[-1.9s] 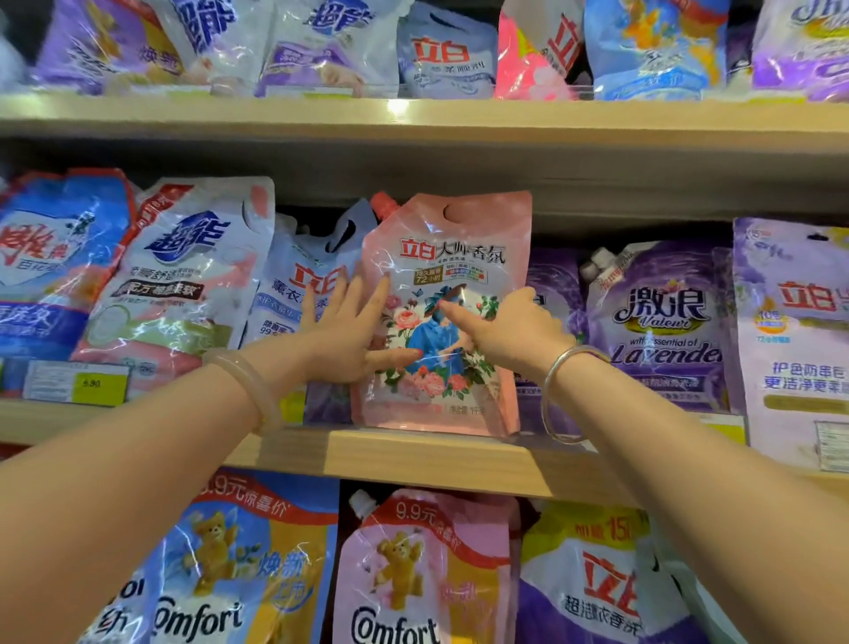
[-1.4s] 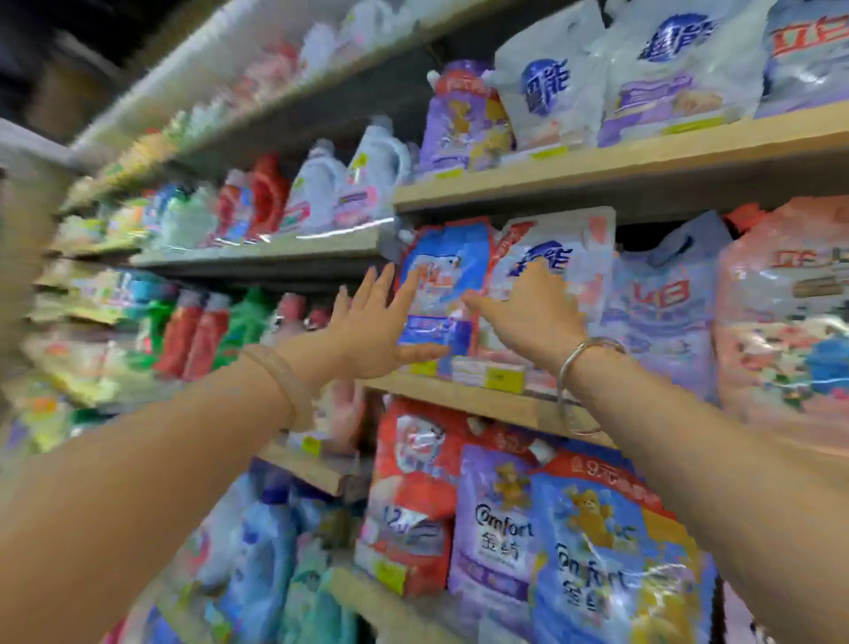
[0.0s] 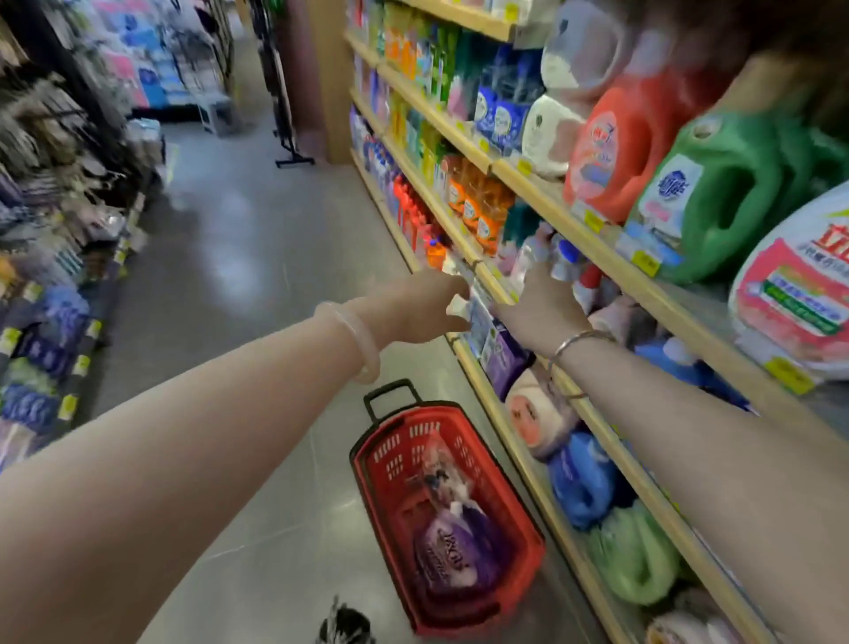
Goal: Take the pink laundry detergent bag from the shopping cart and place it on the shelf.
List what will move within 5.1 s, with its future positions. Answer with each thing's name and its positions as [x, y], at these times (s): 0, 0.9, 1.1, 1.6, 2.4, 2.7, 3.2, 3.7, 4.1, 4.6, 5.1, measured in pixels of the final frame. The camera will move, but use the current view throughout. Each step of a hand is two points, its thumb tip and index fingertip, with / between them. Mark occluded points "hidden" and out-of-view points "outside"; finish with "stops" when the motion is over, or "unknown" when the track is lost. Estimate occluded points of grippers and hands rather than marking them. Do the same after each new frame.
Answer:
pink floral detergent pouch: [446, 475] [440, 473] [441, 475] [444, 427] outside hidden hidden hidden hidden hidden hidden
left hand: [470, 318]/[465, 286] [435, 444]/[448, 438] [441, 442]/[450, 440] [437, 392]/[445, 394] outside outside unknown
right hand: [491, 301]/[528, 276] [457, 473]/[460, 471] [469, 477]/[466, 476] [483, 420]/[478, 420] outside unknown

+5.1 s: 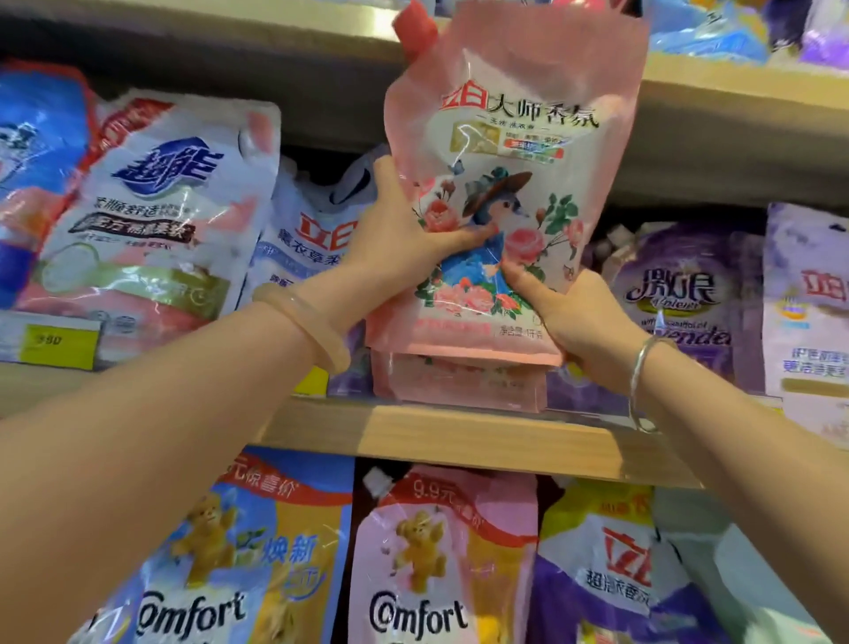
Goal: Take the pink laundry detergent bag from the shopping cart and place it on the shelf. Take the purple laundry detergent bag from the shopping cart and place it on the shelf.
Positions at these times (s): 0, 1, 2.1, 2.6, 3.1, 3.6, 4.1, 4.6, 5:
pink floral detergent pouch: [501, 189] [486, 263] [488, 268] [498, 265] hidden hidden hidden hidden hidden
left hand: [489, 228]/[419, 176] [471, 331]/[392, 208] [397, 259]/[373, 296] [341, 225]/[333, 236] unknown
right hand: [502, 264]/[501, 271] [482, 377]/[517, 375] [541, 342]/[541, 349] [556, 185]/[596, 210] unknown

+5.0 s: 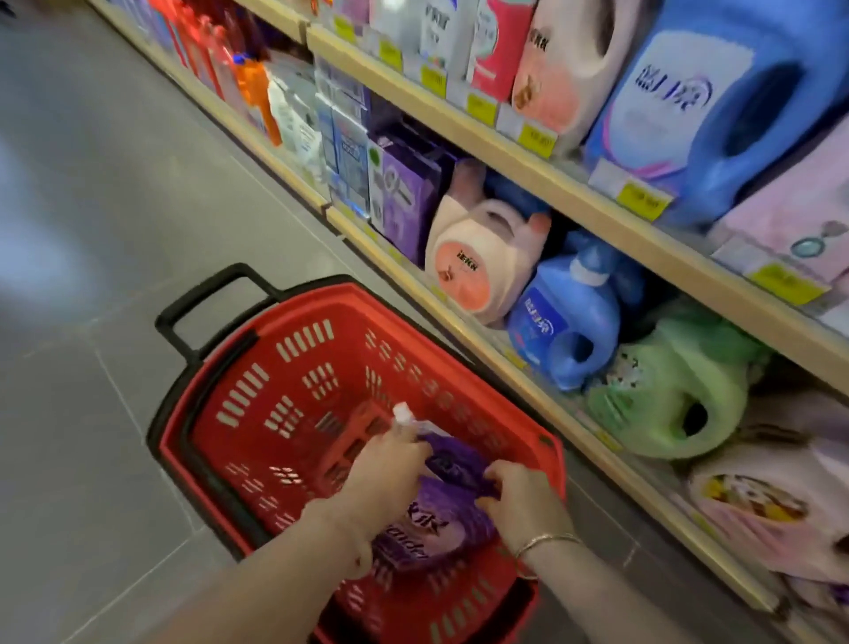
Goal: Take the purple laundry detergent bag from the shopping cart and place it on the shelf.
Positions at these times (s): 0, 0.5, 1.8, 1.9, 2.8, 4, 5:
left hand: [413, 471]/[424, 454] [419, 485]/[415, 484] unknown
right hand: [478, 497]/[476, 480] [463, 513]/[466, 483] unknown

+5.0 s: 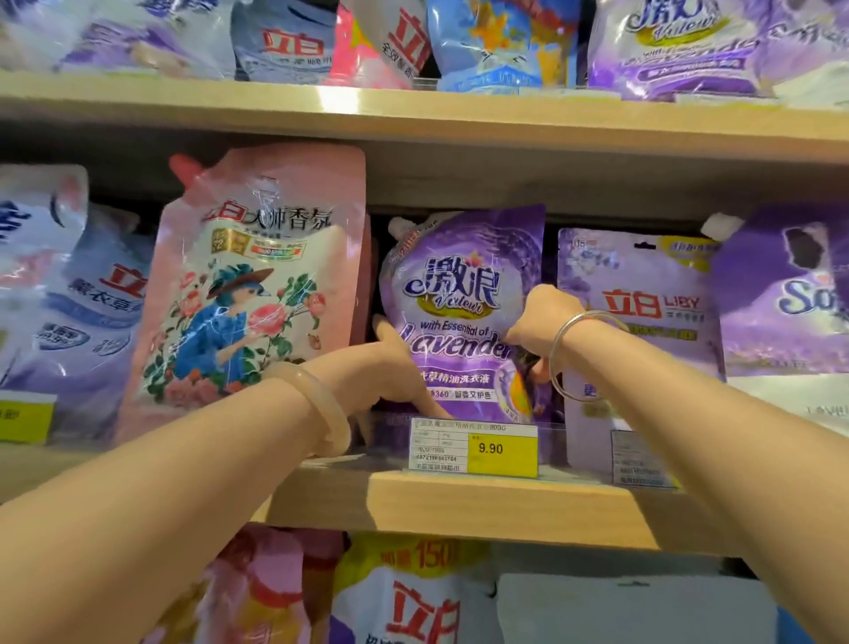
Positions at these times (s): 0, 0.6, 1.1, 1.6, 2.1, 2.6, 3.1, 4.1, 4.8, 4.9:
purple lavender detergent pouch: [462, 325] [452, 332] [452, 324] [459, 318] [445, 411] stops
right hand: [510, 326]/[519, 330] [498, 345]/[505, 341] [458, 381]/[487, 365] [434, 353]/[448, 334] outside unknown

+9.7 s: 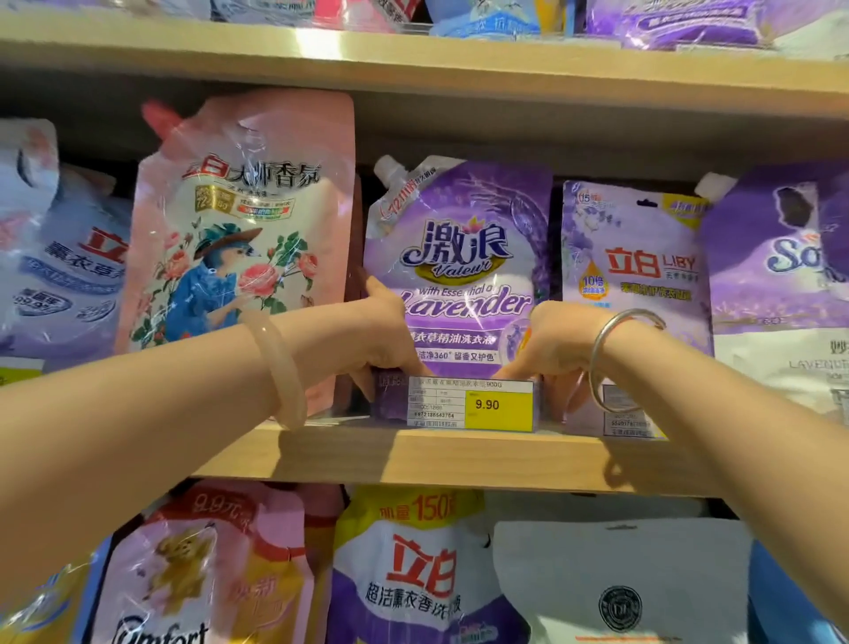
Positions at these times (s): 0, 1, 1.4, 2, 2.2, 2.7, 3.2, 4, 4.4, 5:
purple lavender detergent pouch: [459, 289] [482, 259] hidden hidden hidden hidden hidden hidden hidden hidden
left hand: [426, 368]/[364, 274] [330, 338]/[310, 275] unknown
right hand: [485, 374]/[535, 366] [298, 292]/[370, 277] unknown

